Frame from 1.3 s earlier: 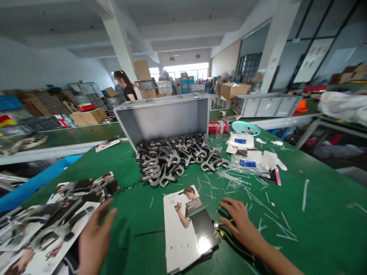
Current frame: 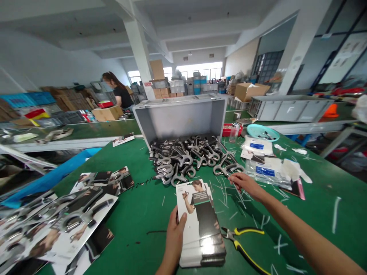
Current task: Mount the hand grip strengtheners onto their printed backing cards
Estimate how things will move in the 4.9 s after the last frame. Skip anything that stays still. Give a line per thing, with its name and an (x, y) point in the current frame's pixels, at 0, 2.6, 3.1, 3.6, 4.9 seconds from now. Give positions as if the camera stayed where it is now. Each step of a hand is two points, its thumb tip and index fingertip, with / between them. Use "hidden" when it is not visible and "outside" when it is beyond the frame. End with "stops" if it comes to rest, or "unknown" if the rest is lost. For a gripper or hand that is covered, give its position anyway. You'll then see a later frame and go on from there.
printed backing card: (198, 220) (195, 202) (195, 202) (187, 221) (175, 211)

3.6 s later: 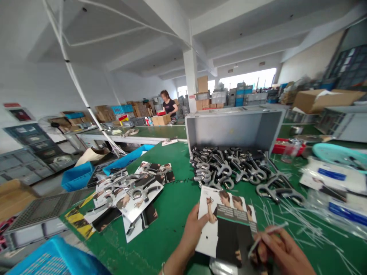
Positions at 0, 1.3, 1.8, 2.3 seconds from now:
printed backing card: (224, 228) (211, 213) (213, 219) (217, 225)
right hand: (259, 226)/(261, 230) (213, 214)/(212, 218) unknown

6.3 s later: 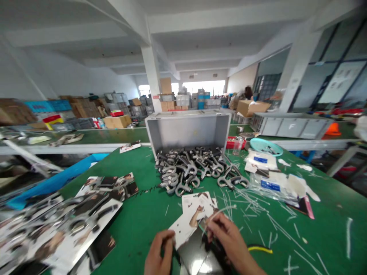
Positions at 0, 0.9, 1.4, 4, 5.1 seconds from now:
printed backing card: (195, 241) (195, 249) (198, 251) outside (196, 249)
white zip tie: (203, 228) (222, 233) (208, 227) hidden (221, 232)
left hand: (171, 235)/(170, 232) (182, 226)/(184, 222) (184, 229)/(187, 223) unknown
right hand: (206, 223)/(207, 229) (199, 220)/(197, 219) (193, 225)/(191, 228) (200, 271)/(193, 269) (220, 238)/(214, 232)

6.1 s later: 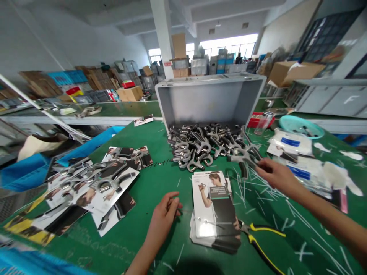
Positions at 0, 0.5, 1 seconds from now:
gray and black hand grip strengthener: (244, 159) (211, 206) (213, 206)
left hand: (178, 198)/(180, 194) (194, 202)/(196, 196) (214, 194)/(215, 194)
right hand: (255, 167)/(257, 168) (224, 218)/(225, 210) (217, 201)/(217, 203)

